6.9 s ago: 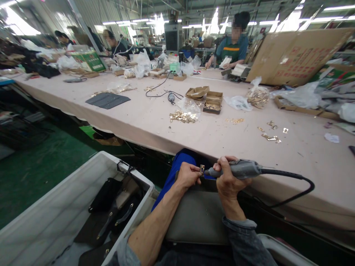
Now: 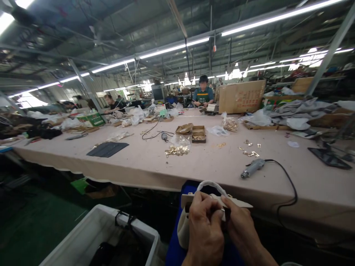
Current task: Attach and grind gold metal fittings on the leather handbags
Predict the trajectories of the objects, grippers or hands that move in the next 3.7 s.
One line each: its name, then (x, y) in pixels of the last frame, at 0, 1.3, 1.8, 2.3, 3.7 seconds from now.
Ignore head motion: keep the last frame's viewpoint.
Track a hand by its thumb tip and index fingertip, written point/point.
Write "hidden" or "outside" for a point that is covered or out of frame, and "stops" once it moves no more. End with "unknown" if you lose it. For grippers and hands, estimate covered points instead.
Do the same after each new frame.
cream leather handbag: (202, 218) hidden hidden (210, 188) (205, 207)
gold metal clasp fitting: hidden hidden (241, 148) (237, 147) (211, 188)

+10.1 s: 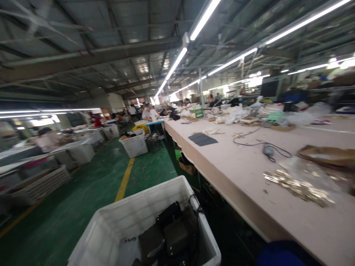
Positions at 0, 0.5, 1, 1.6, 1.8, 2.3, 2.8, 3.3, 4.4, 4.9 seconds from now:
gold metal backing plate: hidden hidden hidden hidden hidden hidden hidden (293, 188) outside outside

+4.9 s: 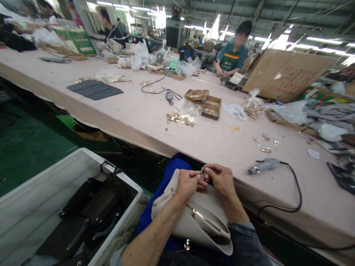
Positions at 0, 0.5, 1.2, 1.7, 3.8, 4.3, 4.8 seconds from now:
gray corded electric screwdriver: (264, 166) (264, 166) (264, 166) (264, 166) (266, 166) (275, 166) (249, 148)
cream leather handbag: (193, 216) (193, 216) (194, 215) (195, 216) (196, 208) (194, 212) (194, 209)
left hand: (204, 175)/(207, 174) (204, 176)/(208, 174) (206, 176)/(208, 174) (206, 177)/(209, 176) (206, 177)/(204, 180) stops
right hand: (205, 168)/(204, 167) (205, 168)/(204, 167) (205, 169)/(204, 168) (208, 171)/(204, 168) (262, 161)/(273, 167) (265, 156)/(268, 157) (250, 136)/(250, 141)

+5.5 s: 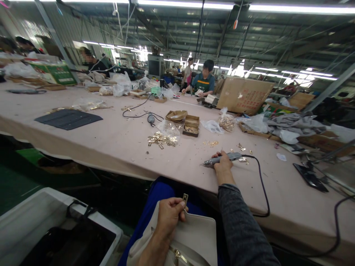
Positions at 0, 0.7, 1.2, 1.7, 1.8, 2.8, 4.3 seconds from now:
gray corded electric screwdriver: (223, 158) (223, 160) (224, 161) (227, 165) (226, 174) (199, 189) (205, 187)
cream leather handbag: (179, 242) (177, 243) (177, 245) (177, 253) (177, 259) (176, 263) (174, 264)
right hand: (220, 151)/(224, 154) (221, 151)/(224, 155) (222, 152)/(226, 157) (223, 156)/(227, 159) (221, 160)/(225, 163) (192, 176)/(197, 176) (201, 171)/(207, 173)

